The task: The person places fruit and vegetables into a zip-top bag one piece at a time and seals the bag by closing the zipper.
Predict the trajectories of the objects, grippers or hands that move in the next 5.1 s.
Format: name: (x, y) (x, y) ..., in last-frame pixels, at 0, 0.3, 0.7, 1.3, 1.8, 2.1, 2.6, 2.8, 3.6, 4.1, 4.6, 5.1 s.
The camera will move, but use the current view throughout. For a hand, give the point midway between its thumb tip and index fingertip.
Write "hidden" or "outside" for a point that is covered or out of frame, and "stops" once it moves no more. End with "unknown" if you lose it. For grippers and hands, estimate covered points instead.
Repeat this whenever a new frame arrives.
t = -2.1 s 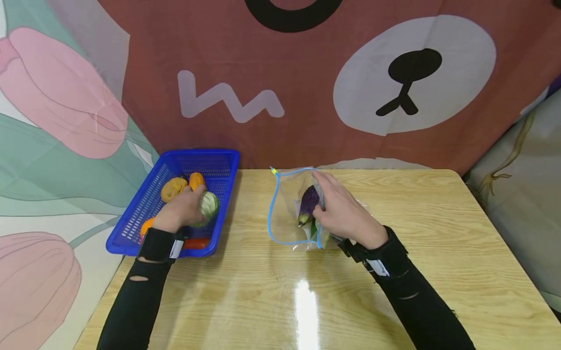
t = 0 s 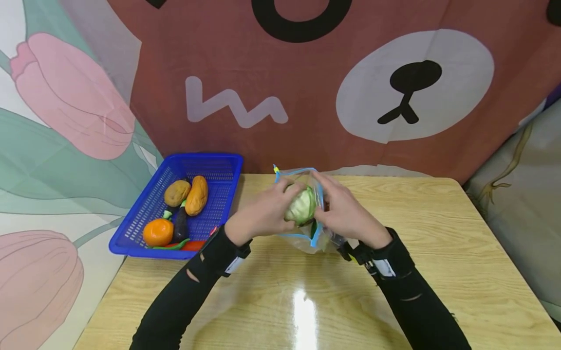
green cabbage: (300, 204) (304, 208) (311, 227) stops
orange-yellow papaya: (196, 195) (196, 195) (196, 195) (196, 195) (196, 195) (196, 195) (196, 195) (196, 195) (210, 184) (212, 185) (218, 175) (233, 161)
left hand: (304, 206) (309, 210) (314, 197) (286, 183) (241, 169) (226, 174) (208, 181) (208, 184) (207, 193) (212, 190) (214, 180) (220, 172)

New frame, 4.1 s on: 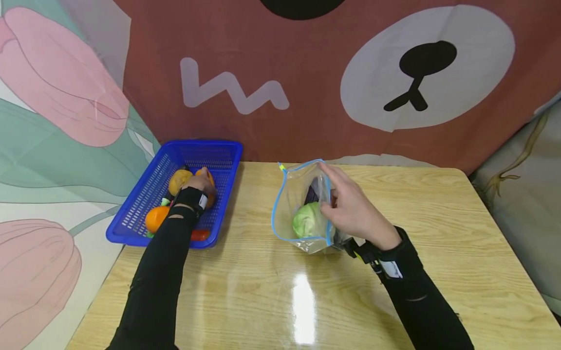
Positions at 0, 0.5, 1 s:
orange-yellow papaya: (206, 181) (210, 172) (220, 164)
left hand: (211, 180) (212, 170) (218, 162)

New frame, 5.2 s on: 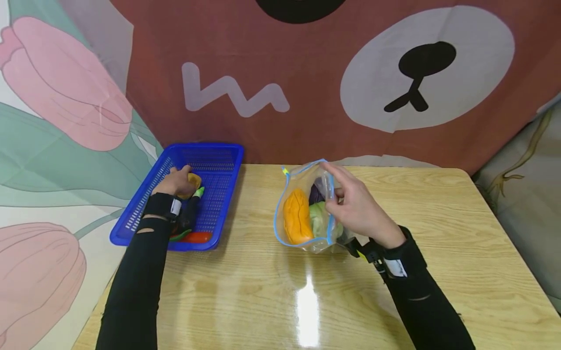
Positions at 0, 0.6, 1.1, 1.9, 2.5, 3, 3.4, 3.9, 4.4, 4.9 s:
clear zip-top bag with blue zipper: (310, 208) (312, 209) (312, 207) (310, 207) (313, 205) (314, 203) (316, 199) (322, 196) (317, 194) (315, 195)
yellow-brown potato: (189, 183) (192, 182) (195, 183) (205, 151) (259, 145) (296, 156) (313, 177) (320, 182) stops
left hand: (196, 180) (195, 181) (196, 183) (207, 150) (262, 144) (298, 157) (314, 179) (322, 179) (300, 166) (231, 158)
right hand: (326, 181) (328, 183) (326, 182) (324, 181) (327, 179) (329, 177) (333, 172) (331, 165) (337, 160) (336, 161)

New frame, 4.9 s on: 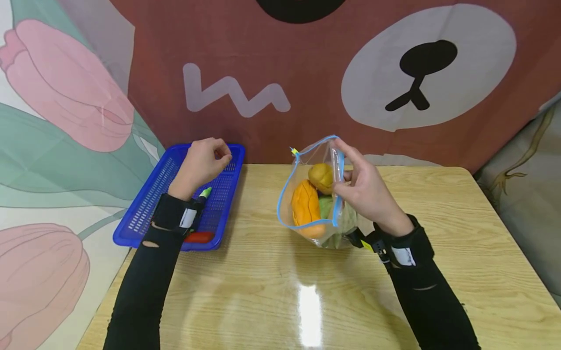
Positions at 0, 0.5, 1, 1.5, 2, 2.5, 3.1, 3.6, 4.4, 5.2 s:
dark eggplant with green stem: (199, 205) (199, 205) (200, 206) (202, 205) (206, 182) (241, 163) (290, 171) (311, 177) (318, 197) (321, 194)
left hand: (232, 158) (208, 189) (206, 193) (204, 203) (215, 173) (248, 152) (292, 164) (310, 177) (323, 201) (322, 192)
right hand: (337, 161) (338, 163) (338, 164) (338, 165) (333, 167) (334, 167) (337, 168) (336, 169) (329, 171) (331, 170)

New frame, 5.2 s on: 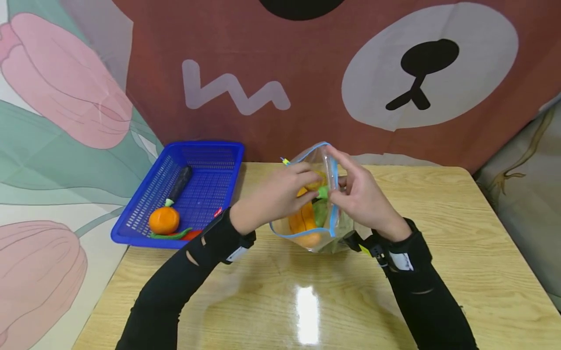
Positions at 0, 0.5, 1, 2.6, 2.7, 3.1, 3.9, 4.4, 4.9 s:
dark eggplant with green stem: (180, 185) (180, 185) hidden (184, 181) (189, 181) (204, 177) (210, 167) (227, 141) (279, 164)
left hand: (321, 191) (281, 159) (211, 155) (182, 197) (181, 193) (190, 175) (203, 150) (213, 123) (267, 156)

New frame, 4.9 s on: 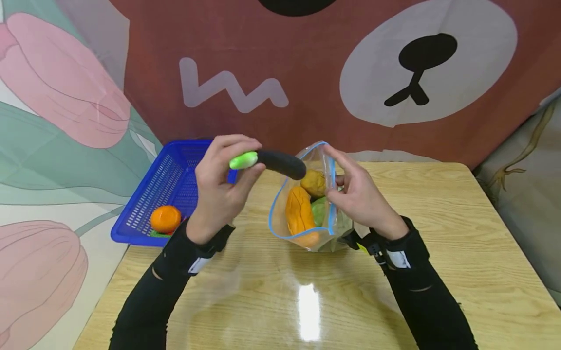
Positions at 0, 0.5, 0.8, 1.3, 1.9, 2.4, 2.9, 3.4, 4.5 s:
dark eggplant with green stem: (272, 162) (308, 182) (317, 184) (316, 188) (322, 202) (321, 209) stops
round orange: (166, 220) (166, 220) (166, 220) (166, 220) (166, 220) (166, 220) (166, 220) (166, 220) (188, 215)
left hand: (262, 154) (308, 180) (314, 189) (311, 194) (324, 208) (300, 181) (224, 163) (193, 197) (193, 207)

